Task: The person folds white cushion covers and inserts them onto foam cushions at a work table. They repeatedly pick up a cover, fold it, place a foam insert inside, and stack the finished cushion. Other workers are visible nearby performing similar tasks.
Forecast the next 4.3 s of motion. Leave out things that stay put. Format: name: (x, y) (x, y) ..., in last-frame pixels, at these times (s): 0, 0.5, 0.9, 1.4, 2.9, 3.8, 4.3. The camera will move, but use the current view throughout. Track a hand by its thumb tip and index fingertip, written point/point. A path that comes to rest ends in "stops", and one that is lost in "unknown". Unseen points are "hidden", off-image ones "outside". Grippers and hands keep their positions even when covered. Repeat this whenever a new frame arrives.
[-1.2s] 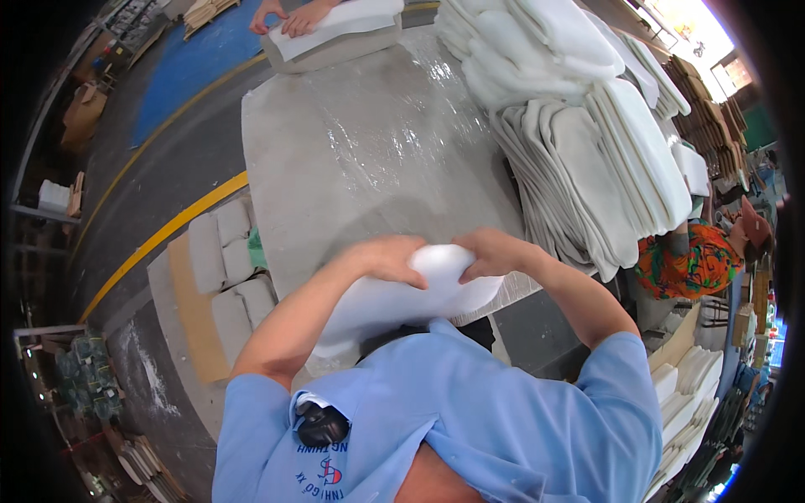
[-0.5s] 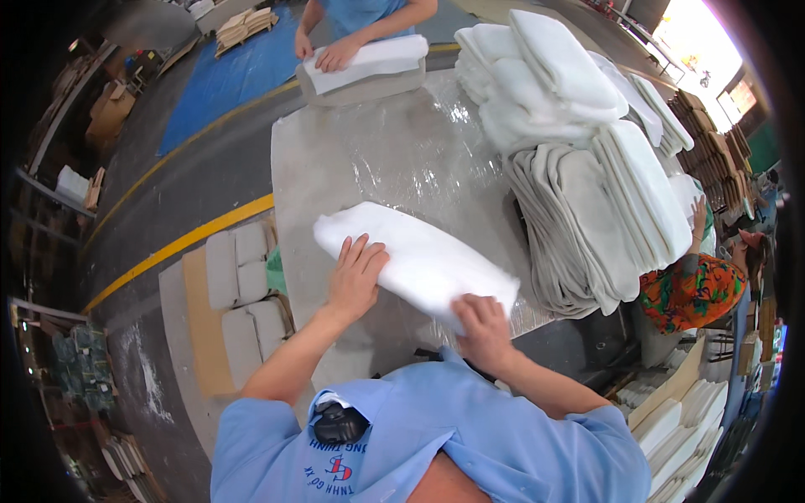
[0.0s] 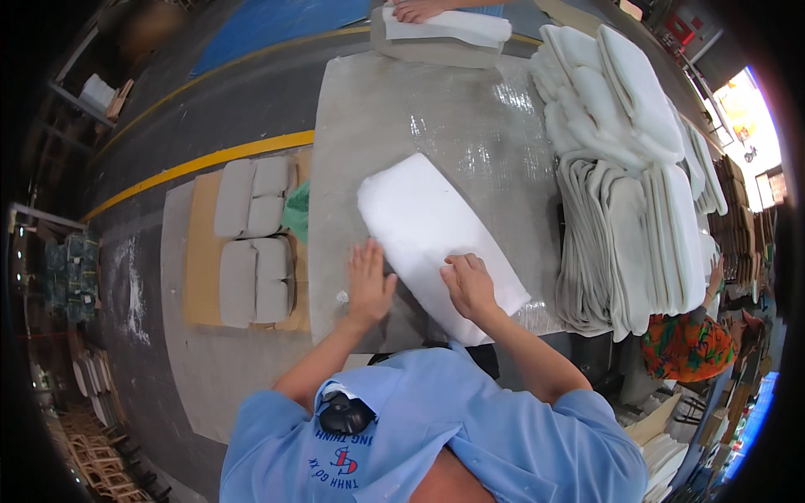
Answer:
left hand: (391, 275)/(380, 241) (422, 257)/(418, 227) (436, 279)/(416, 240) (443, 281)/(419, 238) unknown
right hand: (441, 273)/(449, 262) (423, 276)/(438, 267) (435, 254)/(447, 257) (465, 260)/(476, 257) (471, 312)/(475, 304) (506, 243)/(506, 235) (443, 261)/(453, 252)

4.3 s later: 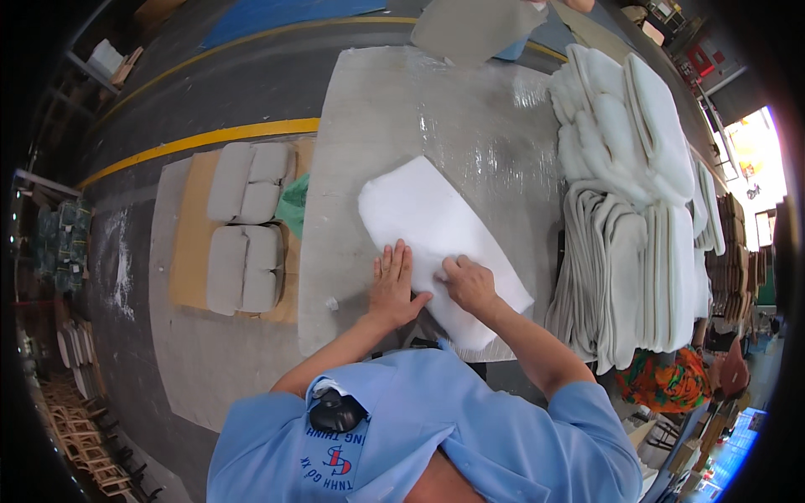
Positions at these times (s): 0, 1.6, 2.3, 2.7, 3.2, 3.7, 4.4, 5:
white padded foam cushion: (440, 249) (440, 247) (446, 246) (440, 247) (435, 250) (431, 249) (458, 246) (446, 247)
left hand: (429, 294)/(406, 245) (421, 267)/(379, 222) (426, 266)/(393, 218) (421, 263)/(392, 217) (407, 257)/(367, 215) (414, 256)/(384, 204) (420, 258)/(393, 201) (411, 233)/(370, 188)
right hand: (440, 276)/(450, 268) (425, 224)/(433, 214) (436, 205)/(444, 201) (417, 230)/(414, 214) (397, 212)/(394, 193) (416, 211)/(412, 195) (431, 185)/(431, 170) (405, 200)/(394, 191)

